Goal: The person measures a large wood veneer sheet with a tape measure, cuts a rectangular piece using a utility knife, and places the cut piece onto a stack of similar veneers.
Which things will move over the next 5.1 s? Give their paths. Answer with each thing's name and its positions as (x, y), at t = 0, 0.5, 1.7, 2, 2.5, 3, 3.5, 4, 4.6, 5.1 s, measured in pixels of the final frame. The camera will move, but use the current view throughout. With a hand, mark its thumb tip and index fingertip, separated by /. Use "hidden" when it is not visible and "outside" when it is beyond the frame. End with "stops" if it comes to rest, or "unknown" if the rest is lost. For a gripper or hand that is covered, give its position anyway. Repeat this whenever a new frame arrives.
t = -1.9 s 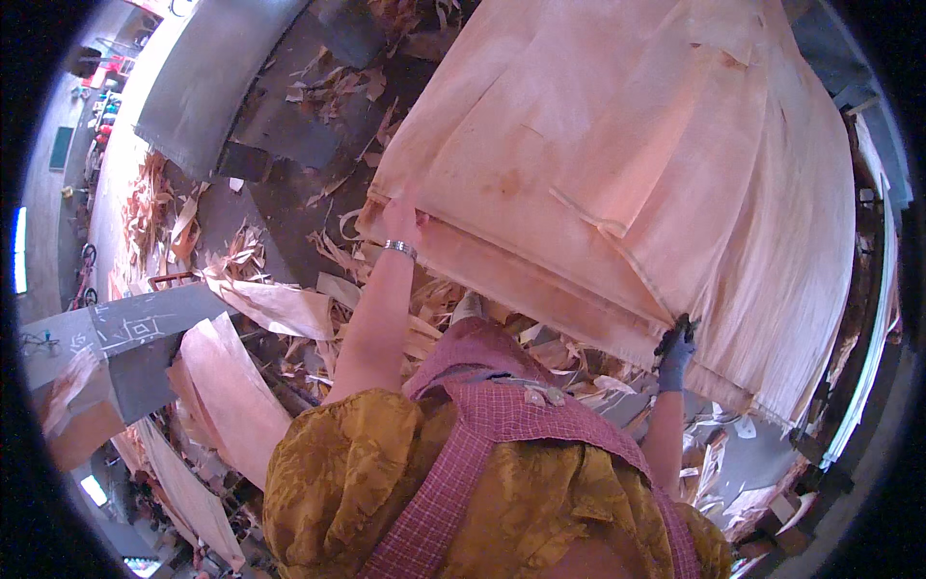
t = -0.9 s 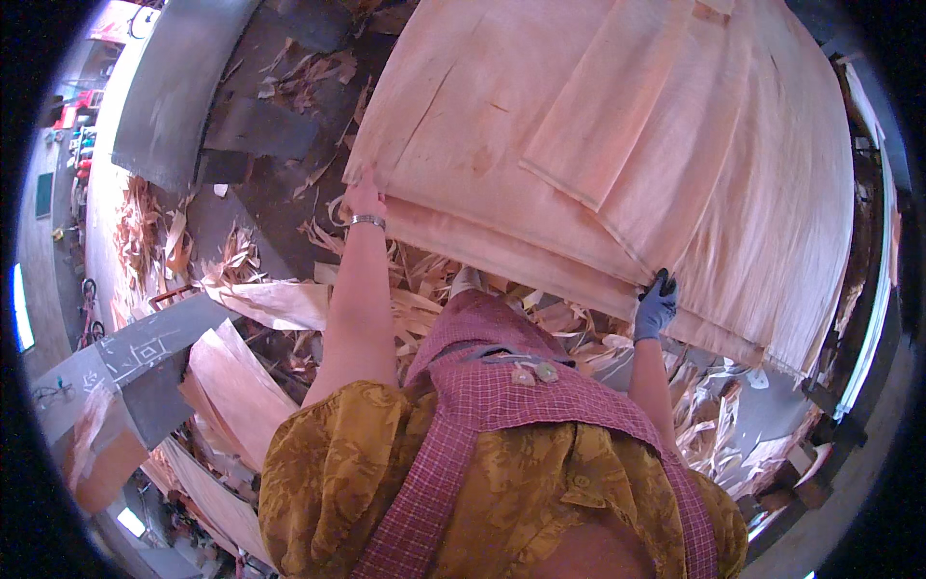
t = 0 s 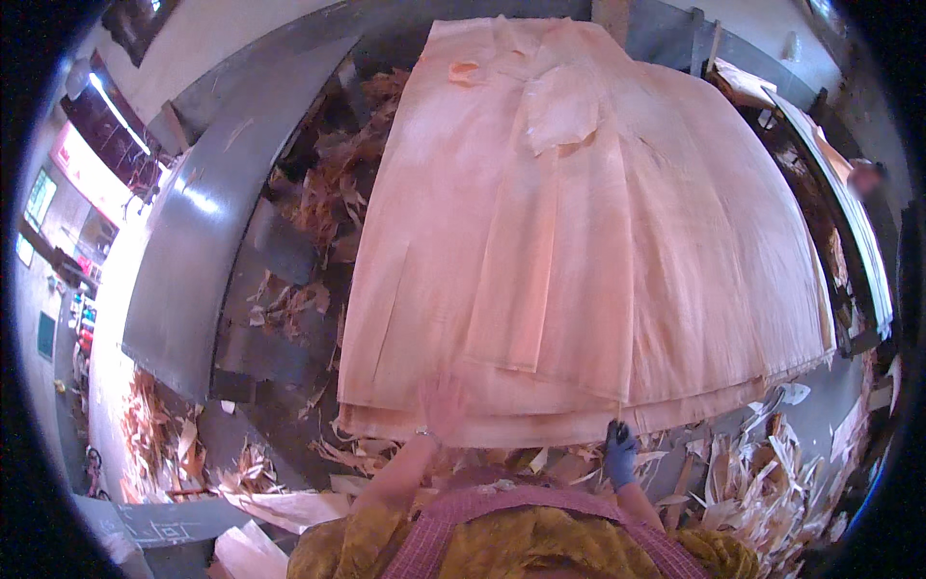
large patched veneer sheet: (499, 224) (530, 222) (573, 221) (522, 209) (519, 198) (519, 194) (539, 175) stops
long bamboo stick: (633, 354) (627, 361) (620, 183) (623, 144) (618, 145) (628, 148) (474, 140) (373, 130) (394, 108) (420, 112)
left hand: (466, 398)/(460, 378) (463, 399)/(459, 379) (456, 404)/(457, 386) (466, 399)/(466, 382) (475, 405)/(476, 385) (463, 383)/(461, 357) (105, 327)/(97, 365) (111, 253)/(83, 250) (229, 75)/(219, 83) (447, 103)/(455, 97)
right hand: (614, 427)/(612, 438) (618, 417)/(614, 430) (651, 339)/(649, 352) (655, 255)/(654, 271) (646, 248)/(654, 258) (652, 252)/(649, 268) (488, 284)/(486, 296) (377, 201)/(379, 218) (395, 194)/(400, 202) (412, 205)/(416, 212)

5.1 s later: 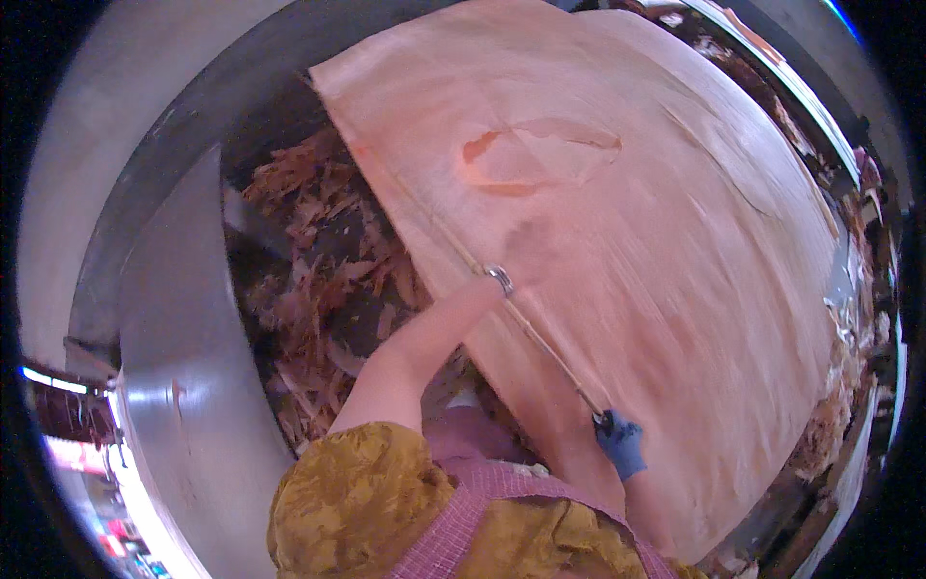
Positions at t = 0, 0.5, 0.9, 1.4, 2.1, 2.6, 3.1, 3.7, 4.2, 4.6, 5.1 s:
long bamboo stick: (470, 261) (439, 253) (433, 251) (460, 286) (473, 234) (465, 217) stops
torn veneer scrap: (506, 152) (531, 155) (591, 196) (552, 176) (543, 247) (553, 264) (567, 265) (573, 289) (563, 273) (565, 284) (565, 284)
dark utility knife: hidden hidden hidden hidden (656, 371) (577, 244) (584, 258) (593, 273) (602, 196) (599, 215) (595, 220)
left hand: (566, 257)/(560, 234) (514, 227)/(511, 223) (595, 186)/(588, 164) (567, 158)/(560, 160) (546, 253)/(553, 253) (551, 292)/(552, 307) (552, 190)/(556, 203) (568, 210)/(566, 219) (565, 209)/(563, 219) (556, 185)/(557, 182) (575, 203)/(588, 202)
right hand: (599, 424)/(607, 426) (599, 432)/(607, 430) (598, 431)/(606, 429) (591, 431)/(603, 427) (621, 358)/(628, 349) (562, 241)/(563, 245) (567, 262)/(571, 264) (573, 274)/(580, 278) (583, 211)/(587, 195) (591, 194)/(588, 200) (592, 196)/(587, 206)

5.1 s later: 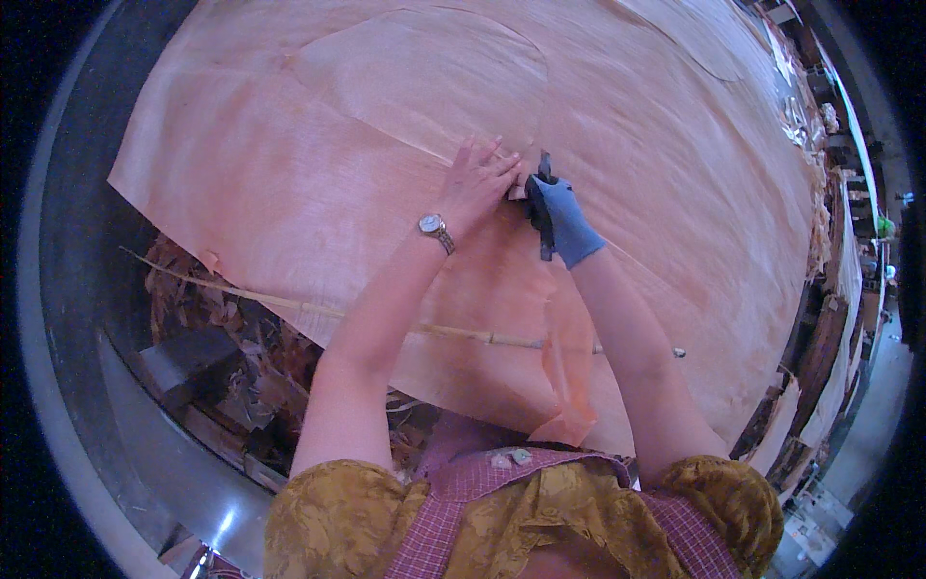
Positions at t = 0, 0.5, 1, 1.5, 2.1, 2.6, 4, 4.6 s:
long bamboo stick: (420, 327) (420, 327) (453, 319) (415, 346) (412, 500) (467, 559) outside outside
torn veneer scrap: (567, 362) (567, 362) (561, 469) (551, 523) (632, 536) hidden hidden hidden
dark utility knife: (546, 206) (711, 367) (683, 353) (637, 397) (636, 471) (626, 525) outside outside
left hand: (500, 182)/(516, 168) (520, 238)/(512, 204) (538, 421)/(533, 413) (550, 519)/(527, 518) (637, 524)/(620, 527) (678, 489)/(673, 486) outside outside
right hand: (525, 169)/(522, 185) (706, 358)/(708, 340) (645, 349)/(660, 317) (626, 404)/(623, 396) (617, 481)/(619, 478) (609, 540)/(609, 535) outside outside

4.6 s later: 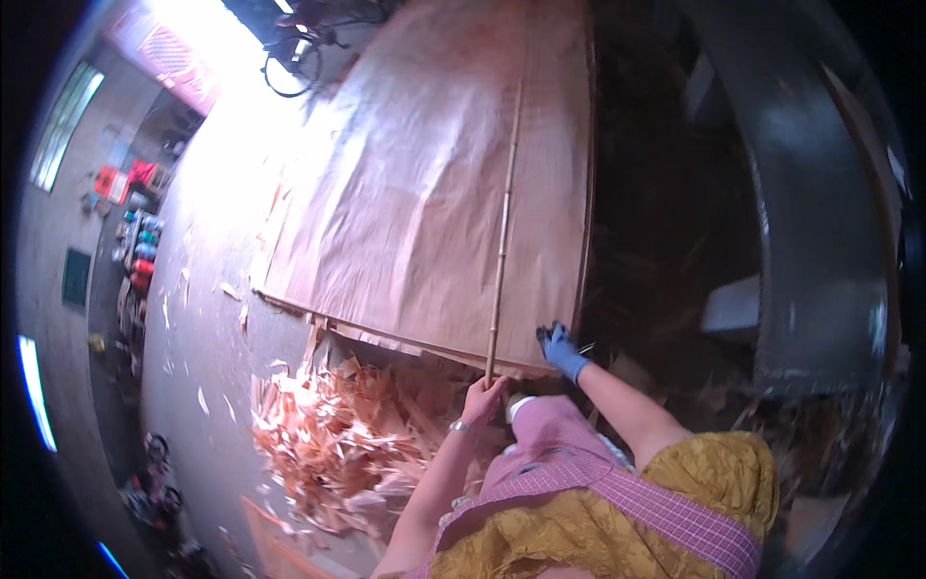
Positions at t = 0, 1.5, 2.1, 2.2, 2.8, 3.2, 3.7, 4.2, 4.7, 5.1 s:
dark utility knife: (561, 345) (355, 274) (450, 353) (479, 355) (755, 407) (844, 384) (871, 375) (877, 347) (849, 348) (862, 372)
large veneer sheet with hole and dark knots: (434, 188) (408, 184) (429, 180) (432, 179) (633, 150) (737, 163) (783, 197) (791, 173) (771, 178) (795, 187)
left hand: (502, 379)/(502, 390) (390, 332)/(386, 342) (338, 327)/(352, 335) (356, 325)/(371, 326) (706, 358)/(708, 349) (821, 355)/(813, 346) (797, 344)/(793, 347) (808, 334)/(806, 341) (812, 350)/(810, 358) (814, 340)/(811, 348)
right hand: (534, 332)/(553, 323) (350, 265)/(358, 274) (434, 320)/(440, 333) (470, 326)/(476, 342) (760, 377)/(764, 357) (849, 360)/(846, 355) (871, 355)/(871, 356) (878, 335)/(875, 331) (856, 354)/(858, 347) (866, 362)/(865, 361)

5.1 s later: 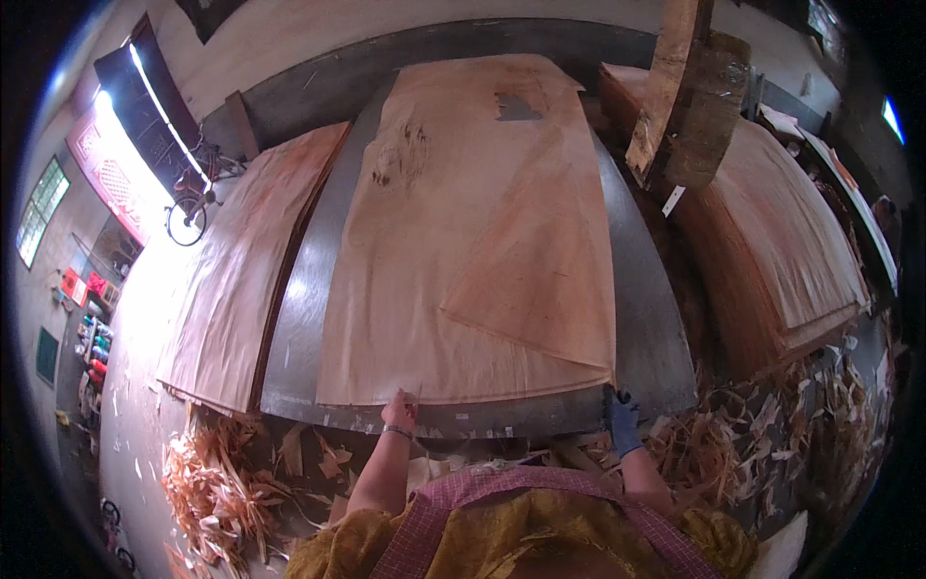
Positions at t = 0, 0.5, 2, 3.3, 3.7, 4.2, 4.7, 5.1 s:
long bamboo stick: hidden (688, 374) (616, 255) (648, 191) (658, 191) (669, 205) (670, 215) (588, 251)
dark utility knife: (609, 413) hidden (643, 376) (673, 370) (676, 367) (681, 376) (693, 391) (629, 389)
large veneer sheet with hole and dark knots: (470, 232) (478, 231) (520, 251) (530, 249) (530, 249) (538, 246) (539, 254) (502, 238)
left hand: (398, 389)/(400, 398) (409, 388)/(411, 396) (391, 374)/(397, 380) (414, 372)/(417, 373) (428, 360)/(431, 360) (436, 370)/(437, 371) (435, 385)/(440, 394) (442, 385)/(443, 395)
right hand: (611, 398)/(619, 394) (696, 444)/(706, 442) (631, 362)/(643, 361) (656, 354)/(665, 349) (667, 348)/(678, 343) (673, 357)/(685, 352) (682, 377)/(695, 372) (617, 379)/(625, 380)

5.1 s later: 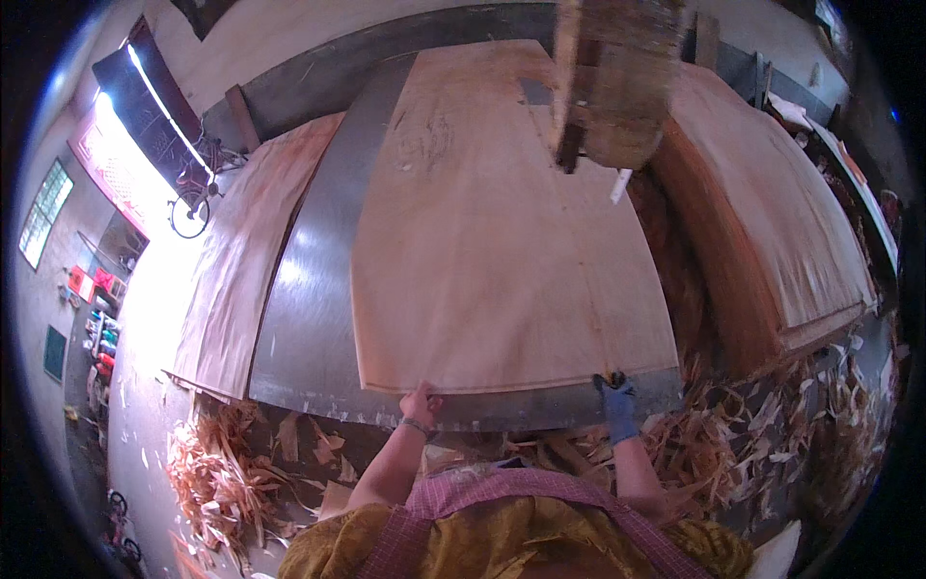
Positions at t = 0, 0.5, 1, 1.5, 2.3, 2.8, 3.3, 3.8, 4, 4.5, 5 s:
long bamboo stick: (579, 246) (498, 203) hidden hidden hidden hidden (438, 223) stops
dark utility knife: (616, 391) (557, 373) (584, 505) outside outside (714, 570) (786, 488) (811, 234) (767, 173) (657, 101) (579, 58)
large veneer sheet with hole and dark knots: (492, 232) (464, 227) (458, 201) stops
narrow veneer sheet: (778, 550) (778, 550) (778, 550) outside hidden hidden (801, 327) (739, 202) (738, 170) (704, 72) (624, 38)
left hand: (427, 377)/(428, 386) (351, 371)/(348, 374) (432, 398)/(430, 370) (552, 382)/(559, 357) (733, 557)/(715, 563) (772, 497)/(770, 496) (704, 265)/(705, 262) (603, 198)/(593, 202) (591, 186)/(582, 195) (538, 161)/(537, 177) (505, 131)/(505, 145)
right hand: (605, 379)/(613, 381) (537, 366)/(560, 363) (579, 502)/(585, 495) outside outside outside (777, 492)/(777, 490) (807, 243)/(808, 237) (767, 182)/(765, 176) (661, 108)/(656, 103) (583, 67)/(580, 64)

